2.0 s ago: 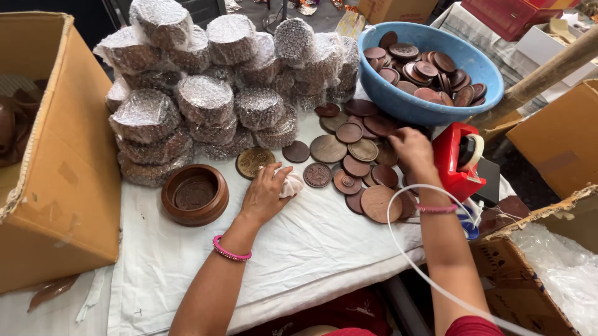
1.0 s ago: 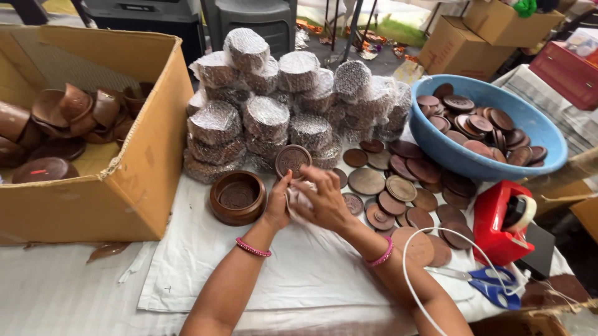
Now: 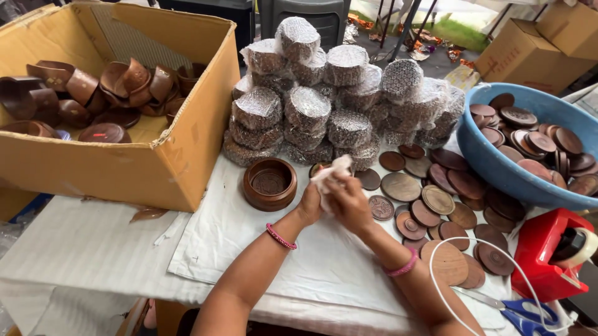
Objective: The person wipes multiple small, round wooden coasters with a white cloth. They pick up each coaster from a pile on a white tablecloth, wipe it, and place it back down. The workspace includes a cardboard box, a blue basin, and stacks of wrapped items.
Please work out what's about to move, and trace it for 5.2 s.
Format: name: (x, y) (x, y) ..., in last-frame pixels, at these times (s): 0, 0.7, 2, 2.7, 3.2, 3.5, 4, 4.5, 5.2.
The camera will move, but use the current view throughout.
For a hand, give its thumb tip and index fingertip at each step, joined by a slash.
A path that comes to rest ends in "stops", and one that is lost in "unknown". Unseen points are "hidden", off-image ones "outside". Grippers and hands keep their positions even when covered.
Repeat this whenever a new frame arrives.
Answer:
white wiping cloth: (331, 175) (347, 174) (342, 195) (342, 182) (327, 193) (342, 192) (337, 182) (340, 178) (344, 178)
round dark wooden coaster: (323, 177) (333, 180) (337, 174) (332, 175) (325, 181) (326, 186) (323, 181) (330, 165) (329, 183)
left hand: (318, 166)/(342, 168) (324, 167)/(342, 167) (324, 166)/(337, 166) (322, 165)/(336, 163) (315, 173)/(335, 173) (317, 175)/(331, 173) (312, 173)/(331, 166) (319, 161)/(334, 159) (319, 171)/(338, 167)
right hand: (334, 191)/(331, 175) (349, 178)/(350, 166) (344, 201)/(343, 189) (348, 192)/(343, 178) (326, 209)/(324, 194) (341, 205)/(341, 187) (340, 198)/(337, 179) (337, 196)/(337, 177) (340, 195)/(340, 173)

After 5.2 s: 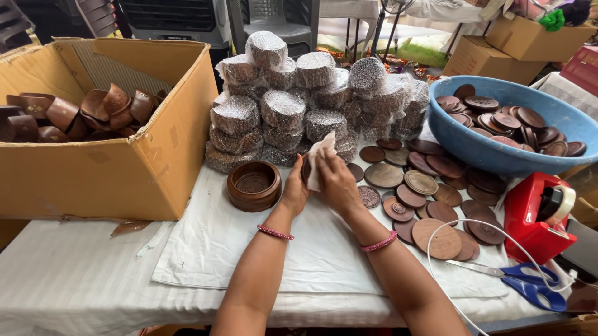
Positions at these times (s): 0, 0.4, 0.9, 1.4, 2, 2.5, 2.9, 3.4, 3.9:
white wiping cloth: (320, 157) (312, 167) (317, 157) (312, 163) (319, 168) (314, 171) (311, 168) (319, 159) (325, 163)
round dark wooden coaster: (309, 168) (301, 158) (307, 168) (306, 163) (303, 163) (305, 164) (309, 164) (307, 175) (309, 171)
left hand: (297, 156)/(316, 153) (281, 155)/(302, 153) (295, 156)/(313, 155) (294, 157)/(312, 151) (286, 155)/(302, 150) (290, 157)/(304, 149) (297, 156)/(316, 152) stops
right hand: (320, 175)/(316, 152) (303, 191)/(298, 180) (314, 177)/(310, 160) (308, 183)/(305, 170) (314, 187)/(313, 179) (310, 192)/(307, 183) (309, 182)/(306, 173) (316, 177)/(312, 163) (323, 173)/(323, 164)

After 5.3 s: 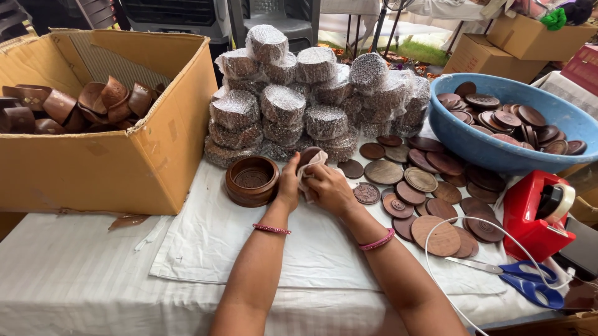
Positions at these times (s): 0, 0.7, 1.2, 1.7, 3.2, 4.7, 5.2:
white wiping cloth: (311, 171) (321, 169) (324, 161) (323, 168) (319, 171) (320, 173) (320, 192)
round dark wooden coaster: (310, 161) (308, 164) (318, 174) (317, 174) (309, 172) (310, 172) (305, 161)
left hand: (296, 153)/(313, 155) (294, 155)/(307, 154) (319, 178)/(323, 167) (323, 179)/(316, 164) (309, 170)/(308, 164) (314, 175)/(313, 166) (305, 161)/(300, 152)
right hand: (308, 188)/(308, 180) (314, 189)/(314, 181) (323, 175)/(317, 152) (322, 170)/(321, 158) (321, 172)/(317, 158) (321, 172)/(320, 158) (323, 181)/(322, 174)

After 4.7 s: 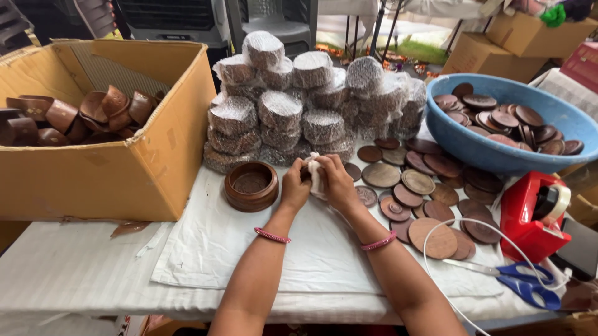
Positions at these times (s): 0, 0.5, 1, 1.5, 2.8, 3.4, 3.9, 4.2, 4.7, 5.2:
white wiping cloth: (316, 174) (317, 192) (315, 157) (305, 159) (341, 154) (327, 157) (326, 168) (318, 169) (333, 164) (313, 166)
round dark wooden coaster: (306, 173) (301, 162) (312, 173) (296, 173) (327, 177) (314, 181) (322, 184) (316, 183) (325, 185) (302, 168)
left hand: (310, 175)/(309, 167) (301, 162)/(297, 153) (303, 160)/(319, 154) (280, 158)/(297, 148) (319, 163)/(339, 162) (302, 159)/(323, 155) (311, 163)/(330, 166) (303, 159)/(327, 166) (316, 165)/(335, 162) (289, 159)/(306, 149)
right hand: (317, 173)/(315, 158) (320, 182)/(319, 175) (314, 176)/(311, 160) (298, 185)/(298, 162) (335, 161)/(343, 144) (322, 167)/(329, 148) (330, 159)/(335, 150) (320, 175)/(322, 163) (339, 157)/(344, 143) (305, 180)/(306, 160)

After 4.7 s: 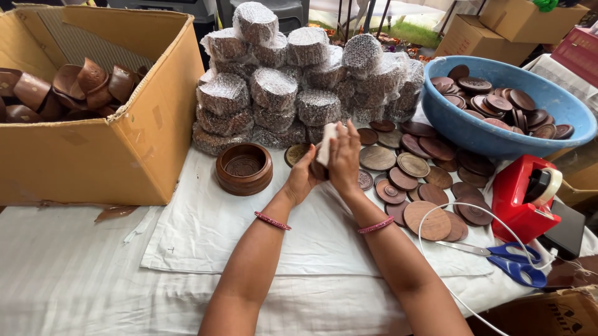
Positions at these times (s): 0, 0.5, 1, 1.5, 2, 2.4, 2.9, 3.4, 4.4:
white wiping cloth: (327, 144) (307, 146) (310, 141) (303, 146) (310, 141) (312, 149) (299, 153) (308, 141) (304, 144)
round dark wooden coaster: (319, 165) (295, 148) (298, 151) (294, 155) (300, 155) (301, 149) (294, 147) stops
left hand: (310, 145)/(329, 143) (282, 139)/(300, 128) (288, 140)/(308, 136) (285, 138)/(306, 140) (295, 141)/(311, 141) (282, 140)/(302, 138) (267, 142)/(295, 138) (279, 140)/(303, 137) (284, 140)/(308, 138)
right hand: (334, 137)/(338, 123) (298, 160)/(300, 140) (305, 161)/(304, 138) (302, 171)/(293, 151) (304, 160)/(302, 134) (305, 167)/(304, 160) (298, 176)/(291, 160) (302, 163)/(294, 144) (300, 167)/(295, 148)

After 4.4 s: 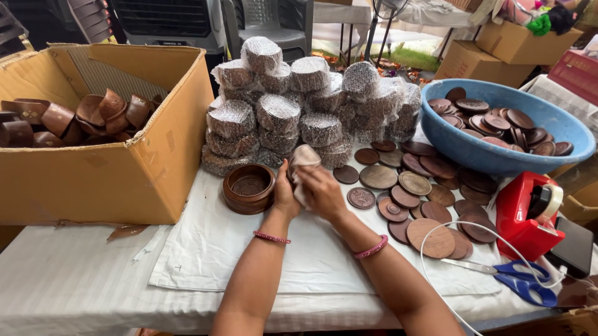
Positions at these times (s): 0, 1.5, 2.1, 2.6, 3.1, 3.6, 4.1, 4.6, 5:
white wiping cloth: (304, 163) (317, 173) (313, 167) (318, 178) (312, 170) (326, 179) (302, 168) (302, 180) (303, 166)
round dark wooden coaster: (295, 169) (309, 176) (306, 177) (307, 169) (301, 175) (315, 163) (291, 165) (300, 168) (302, 173)
left hand: (285, 161)/(308, 158) (305, 164)/(305, 163) (308, 179)/(306, 169) (297, 162)/(301, 163) (311, 166)/(306, 168) (311, 166)/(317, 160) (272, 160)/(289, 155) (283, 161)/(299, 162) (289, 160)/(306, 159)
right hand: (301, 186)/(296, 168) (319, 161)/(317, 157) (312, 177)/(308, 164) (321, 160)/(321, 158) (317, 173)/(317, 160) (330, 162)/(333, 161) (305, 189)/(298, 177) (301, 193)/(299, 185) (302, 180)/(304, 167)

